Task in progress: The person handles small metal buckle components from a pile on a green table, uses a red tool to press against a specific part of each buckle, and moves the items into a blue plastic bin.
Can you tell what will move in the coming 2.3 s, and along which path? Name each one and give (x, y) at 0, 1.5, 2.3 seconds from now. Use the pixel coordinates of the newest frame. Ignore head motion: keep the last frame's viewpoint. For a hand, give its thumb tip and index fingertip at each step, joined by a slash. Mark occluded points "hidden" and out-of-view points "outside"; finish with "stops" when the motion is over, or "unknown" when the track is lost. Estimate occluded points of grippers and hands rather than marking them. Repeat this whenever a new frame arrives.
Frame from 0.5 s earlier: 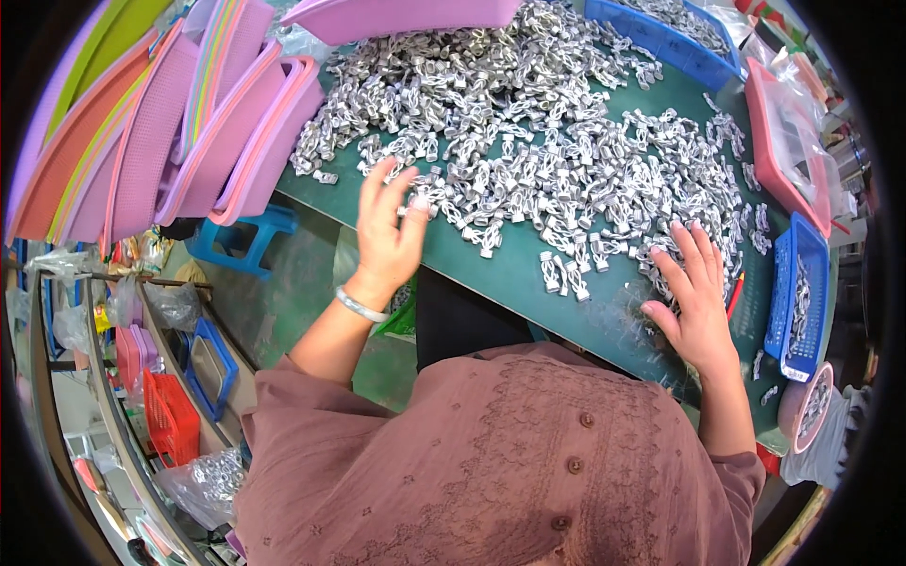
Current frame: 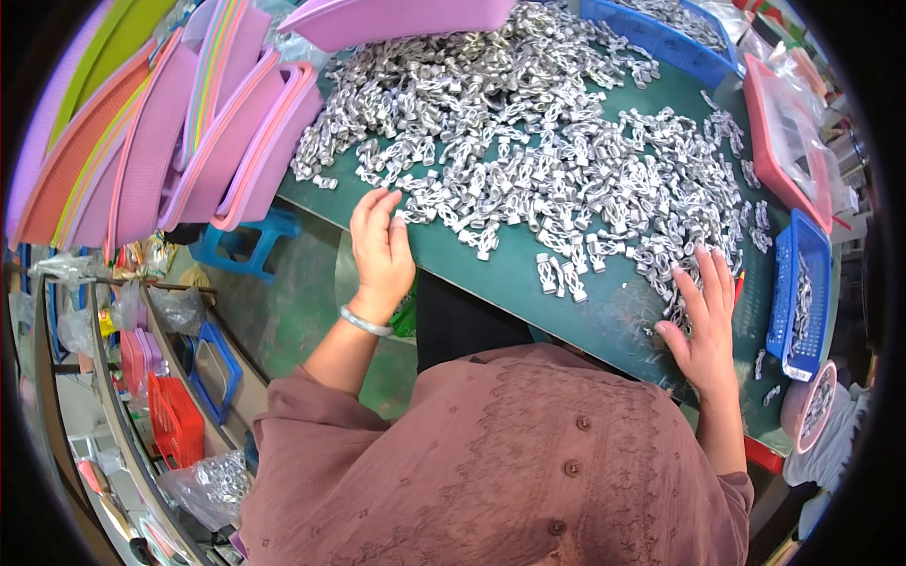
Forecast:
left hand: (398, 221)/(398, 195) (508, 259)/(494, 205) (512, 261)/(492, 211)
right hand: (664, 324)/(682, 272) (682, 404)/(702, 372) (734, 225)/(737, 213)

